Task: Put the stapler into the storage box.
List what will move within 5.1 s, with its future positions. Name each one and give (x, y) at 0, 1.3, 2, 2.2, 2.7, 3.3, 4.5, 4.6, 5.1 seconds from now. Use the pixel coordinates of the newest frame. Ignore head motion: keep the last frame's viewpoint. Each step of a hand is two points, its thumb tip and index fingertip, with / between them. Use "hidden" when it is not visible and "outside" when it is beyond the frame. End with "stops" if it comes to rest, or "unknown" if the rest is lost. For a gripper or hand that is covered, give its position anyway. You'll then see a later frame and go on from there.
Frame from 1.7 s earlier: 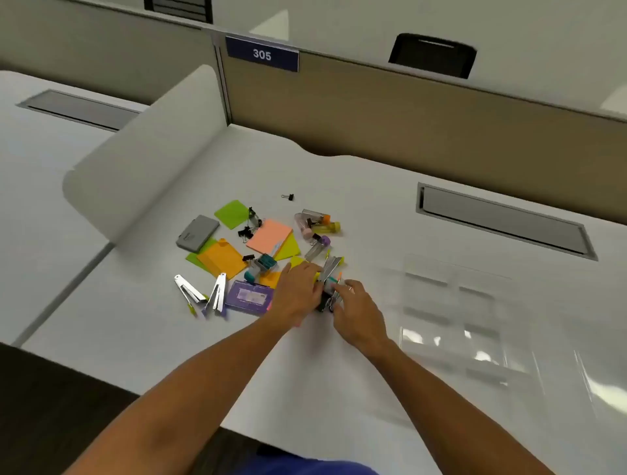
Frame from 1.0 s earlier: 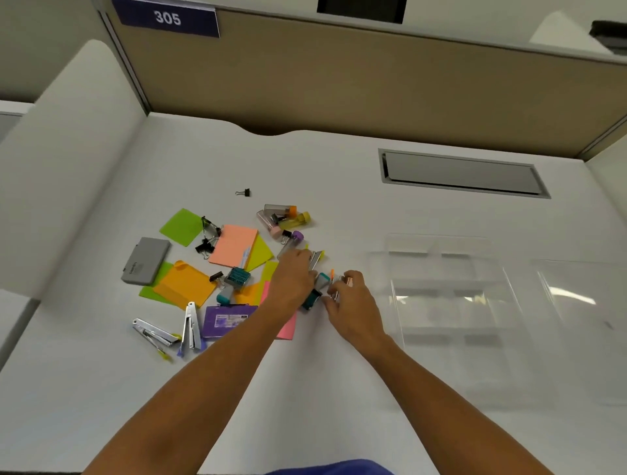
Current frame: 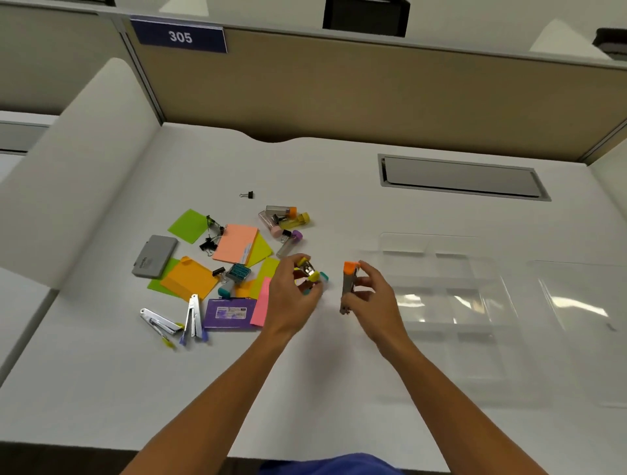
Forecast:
orange-tipped metal stapler: (348, 286) (463, 342) (448, 340) (444, 338) (407, 360) hidden hidden hidden hidden
yellow-tipped metal stapler: (309, 271) (425, 351) (416, 345) (414, 343) (407, 342) hidden hidden hidden hidden
yellow-tipped metal stapler: (161, 325) (161, 325) (161, 325) (161, 325) (161, 325) (161, 325) (171, 325) (173, 325) (157, 344)
purple-tipped metal stapler: (193, 319) (193, 319) (193, 319) (193, 319) (193, 319) (193, 319) (192, 325) (193, 326) (190, 339)
left hand: (322, 280)/(308, 255) (420, 359)/(422, 332) (408, 356)/(408, 336) (406, 347)/(410, 326) (363, 352)/(349, 329) (309, 345)/(290, 325) (160, 348)/(173, 305) (156, 352)/(173, 312) (148, 358)/(153, 340)
right hand: (342, 295)/(357, 261) (456, 344)/(458, 311) (440, 353)/(445, 322) (436, 350)/(440, 319) (416, 367)/(403, 350) (381, 341)/(375, 325) (210, 336)/(182, 310) (213, 330)/(182, 306) (204, 323)/(181, 326)

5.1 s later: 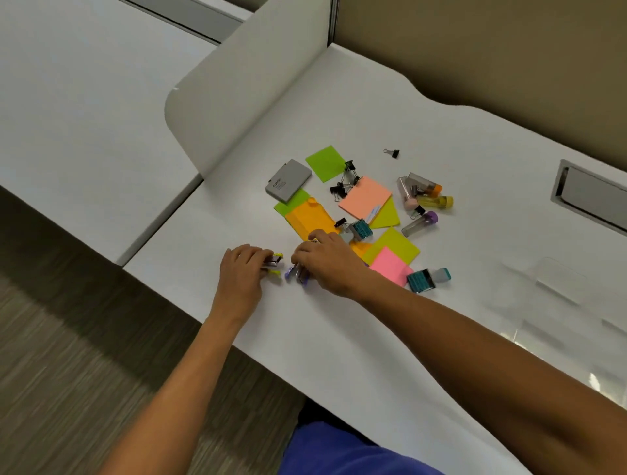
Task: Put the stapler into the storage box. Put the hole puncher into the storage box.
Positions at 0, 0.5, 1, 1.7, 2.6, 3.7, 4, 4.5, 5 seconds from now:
yellow-tipped metal stapler: (269, 263) (258, 272) (405, 323) (539, 380) (522, 375) (513, 405) (515, 404) (532, 418) (532, 418)
purple-tipped metal stapler: (297, 272) (299, 272) (487, 323) (546, 387) (507, 391) (530, 387) stops
left hand: (258, 272)/(267, 258) (270, 279)/(257, 247) (406, 329)/(405, 293) (525, 382)/(540, 357) (526, 388)/(543, 361) (529, 408)/(533, 385) (492, 370)/(499, 357) (432, 324)/(434, 308) (371, 269)/(364, 250)
right hand: (315, 265)/(294, 258) (306, 279)/(295, 252) (483, 342)/(498, 311) (543, 403)/(544, 374) (524, 394)/(525, 380) (521, 414)/(515, 399) (530, 400)/(520, 397) (501, 354)/(494, 342) (421, 311)/(423, 285)

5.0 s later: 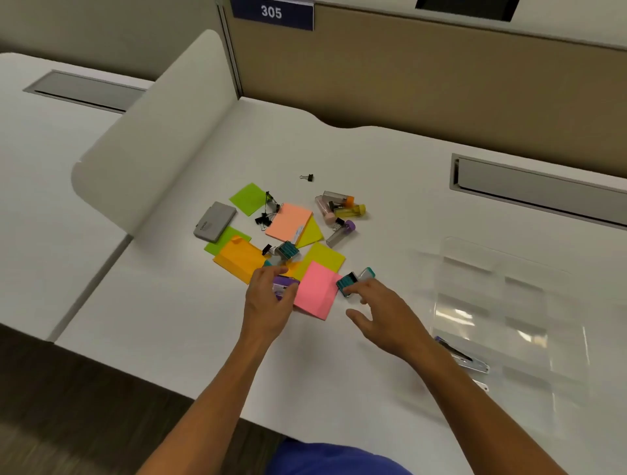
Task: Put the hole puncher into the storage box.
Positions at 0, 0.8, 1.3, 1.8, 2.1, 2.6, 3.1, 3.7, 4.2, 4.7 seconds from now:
teal and gray stamp: (354, 281) (351, 284) (359, 295) (437, 329) (529, 365) (544, 392) (521, 396) hidden hidden (523, 392)
teal and gray stamp: (281, 255) (285, 257) (288, 257) (334, 283) (387, 315) (442, 346) (470, 361) (530, 400) (547, 411) (522, 395)
left hand: (294, 283)/(286, 268) (289, 271)/(278, 254) (281, 256)/(275, 250) (312, 273)/(324, 269) (367, 294)/(382, 298) (428, 319)/(449, 319) (470, 327)/(483, 325) (569, 423)/(552, 362) (576, 429)/(556, 370) (495, 398)/(463, 328)
right hand: (346, 310)/(346, 286) (356, 299)/(353, 279) (355, 306)/(362, 287) (438, 342)/(439, 311) (524, 377)/(526, 343) (552, 397)/(542, 367) (529, 403)/(522, 371) (553, 403)/(558, 364) (565, 427)/(564, 407) (535, 407)/(535, 399)

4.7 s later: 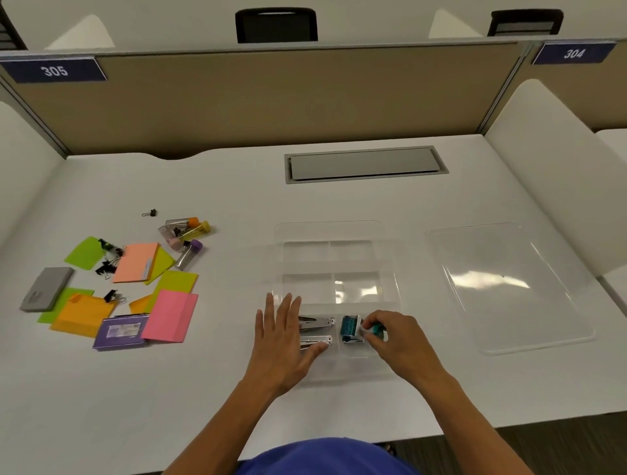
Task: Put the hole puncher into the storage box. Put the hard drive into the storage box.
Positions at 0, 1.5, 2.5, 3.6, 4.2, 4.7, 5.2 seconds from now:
flat gray case: (47, 289) (47, 289) (49, 283) (85, 311) (193, 300) (287, 283) (301, 276)
flat purple and gray case: (122, 332) (122, 332) (113, 331) (127, 319) (238, 312) (360, 283) (363, 278)
left hand: (325, 341)/(295, 295) (138, 345)/(107, 321) (64, 289)/(28, 280) (95, 312)/(66, 300) (199, 306)/(173, 284) (293, 295)/(271, 261) (309, 288)/(288, 253)
right hand: (364, 335)/(363, 328) (160, 343)/(157, 310) (120, 351)/(102, 310) (124, 313)/(123, 309) (240, 308)/(235, 296) (359, 283)/(378, 270) (364, 285)/(375, 256)

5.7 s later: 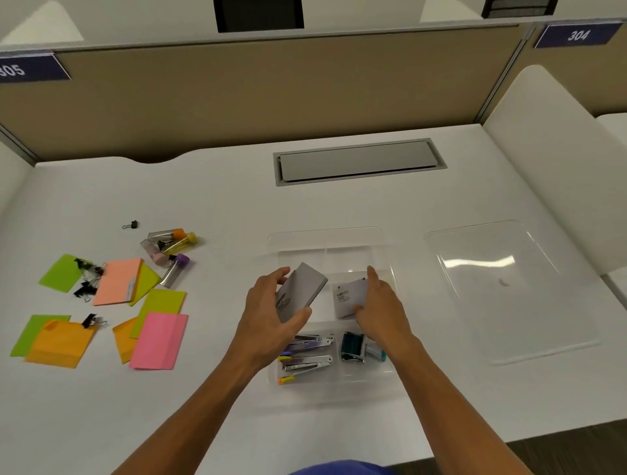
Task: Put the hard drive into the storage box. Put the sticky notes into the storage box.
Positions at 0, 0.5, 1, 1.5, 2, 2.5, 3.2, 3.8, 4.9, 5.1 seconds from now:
flat gray case: (300, 292) (353, 285) (357, 293) (350, 300) (359, 300) stops
flat purple and gray case: (353, 298) (357, 311) (357, 311) hidden hidden hidden hidden hidden hidden hidden
pink sticky note pad: (159, 341) (159, 341) (159, 341) (159, 341) (159, 341) (162, 338) (173, 315) (209, 289) (138, 327) (139, 334)
yellow sticky note pad: (162, 303) (162, 303) (162, 303) (162, 303) (162, 303) (162, 303) (162, 303) (169, 304) (45, 349) (66, 348)
orange sticky note pad: (61, 343) (61, 343) (61, 343) (61, 343) (61, 343) (61, 343) (61, 343) (61, 343) (61, 343) (80, 353)
left hand: (308, 308)/(287, 267) (357, 304)/(348, 251) (301, 310)/(289, 283) (296, 318)/(281, 292) (213, 341)/(194, 324) (159, 350)/(120, 349) (152, 330)/(150, 323) (182, 319)/(142, 301) (35, 352)/(39, 341) (58, 344)/(64, 326)
right hand: (356, 308)/(371, 265) (369, 275)/(372, 263) (375, 292)/(375, 275) (361, 311)/(364, 281) (258, 327)/(256, 300) (169, 351)/(171, 315) (179, 324)/(176, 318) (205, 298)/(214, 283) (138, 325)/(154, 307) (138, 330)/(153, 298)

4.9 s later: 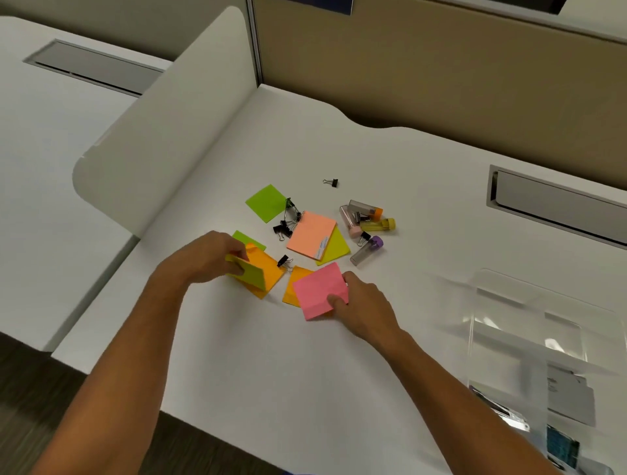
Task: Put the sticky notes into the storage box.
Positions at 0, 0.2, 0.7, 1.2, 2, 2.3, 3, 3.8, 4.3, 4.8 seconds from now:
pink sticky note pad: (320, 291) (316, 296) (311, 303) (321, 314) (354, 355) (381, 373) (568, 404) (531, 381) (530, 398) (530, 398)
yellow sticky note pad: (247, 271) (256, 277) (260, 289) (247, 295) (244, 305) (255, 319) (383, 355) (437, 372) (438, 379) (466, 374)
orange sticky note pad: (265, 269) (267, 288) (264, 303) (257, 310) (257, 314) (274, 317) (408, 356) (473, 382) (475, 391) (503, 384)
green sticky note pad: (247, 241) (247, 245) (246, 257) (245, 268) (241, 279) (277, 297) (402, 360) (442, 404) (442, 411) hidden
orange sticky note pad: (296, 285) (296, 285) (302, 283) (311, 290) (339, 326) (357, 337) (498, 355) (475, 348) (475, 339) hidden
left hand: (241, 271)/(247, 263) (255, 272)/(261, 256) (257, 288)/(266, 264) (248, 301)/(249, 273) (245, 312)/(235, 292) (257, 321)/(243, 317) (378, 350)/(389, 342) (438, 361)/(432, 341) (441, 371)/(430, 346) (464, 366)/(466, 353)
right hand: (330, 294)/(341, 280) (324, 296)/(341, 270) (306, 312)/(322, 269) (313, 321)/(331, 285) (352, 350)/(364, 331) (378, 360)/(380, 351) (544, 368)/(535, 356) (516, 351)/(496, 330) (511, 348)/(500, 332) (529, 349)/(503, 349)

